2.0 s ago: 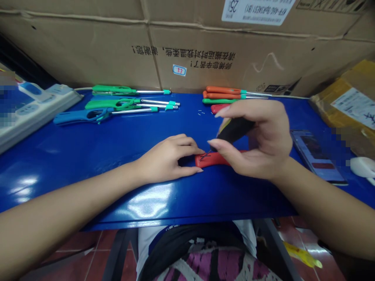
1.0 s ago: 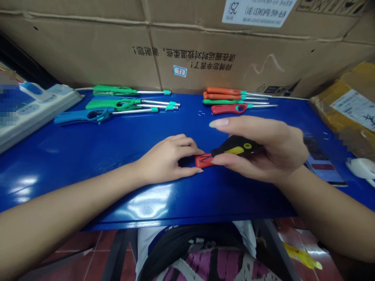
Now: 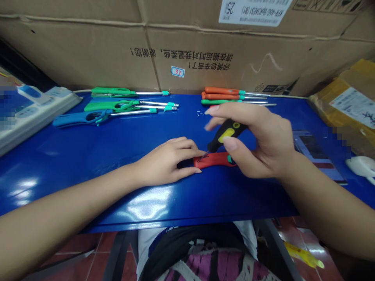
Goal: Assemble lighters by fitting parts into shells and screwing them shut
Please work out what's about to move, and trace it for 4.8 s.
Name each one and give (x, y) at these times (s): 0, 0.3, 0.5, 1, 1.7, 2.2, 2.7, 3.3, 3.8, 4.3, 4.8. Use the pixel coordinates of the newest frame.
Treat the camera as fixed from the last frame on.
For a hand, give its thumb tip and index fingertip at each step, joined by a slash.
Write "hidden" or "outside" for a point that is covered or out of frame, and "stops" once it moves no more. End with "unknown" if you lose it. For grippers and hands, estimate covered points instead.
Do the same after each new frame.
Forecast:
black and yellow screwdriver: (226, 134) (220, 140) (225, 141) (225, 132) (228, 131) (228, 126) (225, 127) (222, 128) (228, 132) (217, 140) (220, 134)
red utility lighter: (216, 159) (210, 161) (206, 161) (215, 159) (216, 159) (217, 158) (215, 157) (215, 157) (215, 157) (206, 161) (212, 158)
right hand: (223, 142)/(206, 118) (211, 152)/(202, 135) (211, 154)/(210, 137) (223, 138)/(204, 120) (228, 147)/(206, 113) (230, 135)/(209, 104) (221, 140)/(203, 109) (222, 143)/(203, 108) (223, 141)/(210, 124) (209, 152)/(196, 133) (218, 147)/(201, 117)

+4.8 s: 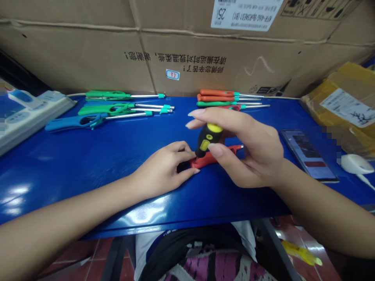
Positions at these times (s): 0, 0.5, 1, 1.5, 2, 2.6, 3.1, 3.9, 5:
black and yellow screwdriver: (207, 139) (206, 140) (248, 101) (223, 127) (217, 132) stops
red utility lighter: (207, 159) (203, 163) (215, 159) (210, 158) (200, 155) (179, 131) (177, 134) (192, 145) (197, 139)
left hand: (199, 170)/(199, 164) (199, 169)/(198, 167) (193, 170)/(199, 159) (197, 167)/(199, 157) (175, 162)/(186, 154) (176, 140)/(167, 141) (178, 142)/(175, 141) (192, 150)/(184, 157) (185, 144)/(190, 141)
right hand: (210, 150)/(192, 121) (197, 158)/(194, 130) (245, 99)/(256, 68) (219, 131)/(220, 121) (213, 135)/(208, 127) (239, 129)/(234, 125) (233, 131)/(230, 136) (213, 149)/(214, 150) (217, 140)/(216, 140)

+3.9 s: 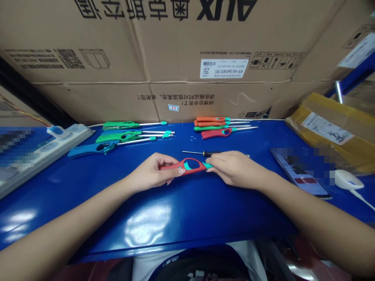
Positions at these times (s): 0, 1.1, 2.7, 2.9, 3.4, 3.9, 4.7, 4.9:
red utility lighter: (189, 166) (193, 161) hidden (224, 130) (226, 133) (230, 137) (227, 138) (227, 138)
left hand: (188, 171)/(183, 177) (183, 166)/(188, 162) unknown
right hand: (208, 169)/(210, 170) (211, 160)/(211, 160) (212, 156)/(211, 155) (212, 156)/(211, 155) (212, 155)/(211, 155) (211, 156)/(210, 153) (222, 143)/(215, 140) (218, 149)/(215, 140)

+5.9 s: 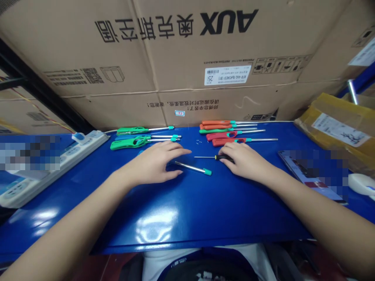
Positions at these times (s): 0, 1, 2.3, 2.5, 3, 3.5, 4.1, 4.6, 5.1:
blue lighter shell half: (132, 158) (200, 168) (199, 164) (199, 164) (199, 164) (199, 164) (199, 164) (198, 161) (200, 171)
blue lighter shell half: hidden (199, 189) (199, 189) (199, 189) (199, 189) (199, 189) (199, 189) (203, 185) (194, 179)
metal nozzle tube with igniter wire: (192, 167) (216, 182) (215, 174) (210, 175) (211, 178) (211, 178) (215, 170) stops
small clear gas tank with valve: hidden (181, 185) (191, 175) (194, 175) (194, 178) (194, 178) (190, 176) (191, 160) (191, 160)
left hand: (180, 173)/(191, 155) (190, 169)/(197, 163) (193, 180)/(195, 177) (196, 179)/(198, 176) (195, 182)/(197, 180) (194, 182)/(196, 180) (191, 180)/(195, 173) (195, 192)/(197, 182) (194, 178)/(196, 169)
right hand: (222, 159)/(220, 158) (216, 169)/(222, 173) (210, 176)/(210, 177) (207, 178)/(208, 179) (208, 179)/(210, 182) (209, 178)/(211, 182) (213, 169)/(210, 169) (215, 164)/(216, 164) (222, 170)/(221, 174)

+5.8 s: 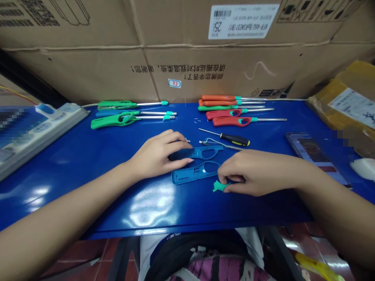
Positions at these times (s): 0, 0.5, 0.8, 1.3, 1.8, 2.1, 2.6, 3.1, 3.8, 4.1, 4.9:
blue lighter shell half: (199, 152) (200, 152) (197, 155) (197, 155) (197, 155) (200, 150) (199, 146) (192, 148) stops
blue lighter shell half: (196, 173) (202, 179) (202, 179) (202, 179) (202, 179) (202, 179) (202, 179) (202, 179) (203, 178) (199, 172) (197, 170)
teal plastic trigger: (220, 186) (225, 156) stops
metal nozzle tube with igniter wire: (230, 147) (230, 147) (215, 142) (219, 136) (220, 156) (219, 156) (219, 156) (217, 157) (237, 158) (237, 158) (226, 170)
small clear gas tank with valve: (187, 140) (187, 140) (187, 140) (181, 144) (180, 145) (192, 156) (187, 151) (193, 158) (193, 163) (192, 163) (192, 160)
left hand: (191, 161)/(192, 150) (194, 187)/(193, 176) (194, 190)/(189, 176) (180, 145)/(177, 141) (178, 147)/(175, 145) (190, 159)/(190, 155) (185, 154)/(186, 152) (189, 162)/(194, 157) (194, 188)/(189, 172) (189, 180)/(187, 168) (188, 179)/(188, 166)
right hand: (227, 189)/(231, 189) (228, 163)/(238, 160) (221, 144)/(219, 143) (225, 137)/(226, 139) (227, 158)/(224, 159) (224, 145)/(212, 146) (224, 145)/(215, 145) (212, 159)/(207, 158) (249, 157)/(245, 153) (249, 159)/(247, 162) (234, 171)/(234, 174)

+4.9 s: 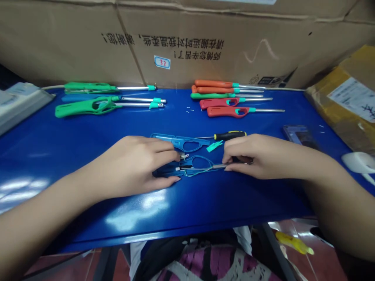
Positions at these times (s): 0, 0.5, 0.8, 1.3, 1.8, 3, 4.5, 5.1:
teal plastic trigger: (214, 146) (214, 146) (214, 146) (214, 146) (214, 146) (204, 152) (196, 151) (194, 157)
left hand: (177, 178)/(178, 162) (177, 177)/(180, 162) (177, 178)/(184, 162) (181, 175)/(184, 162) (180, 175)/(185, 160) (192, 171)/(198, 141) (190, 166)/(193, 161) (190, 160)/(189, 164)
right hand: (229, 168)/(229, 170) (233, 164)/(223, 167) (230, 166)/(218, 167) (224, 164)/(225, 167) (223, 162)/(222, 167) (202, 155)/(201, 145) (195, 157)/(200, 158) (203, 164)/(194, 160)

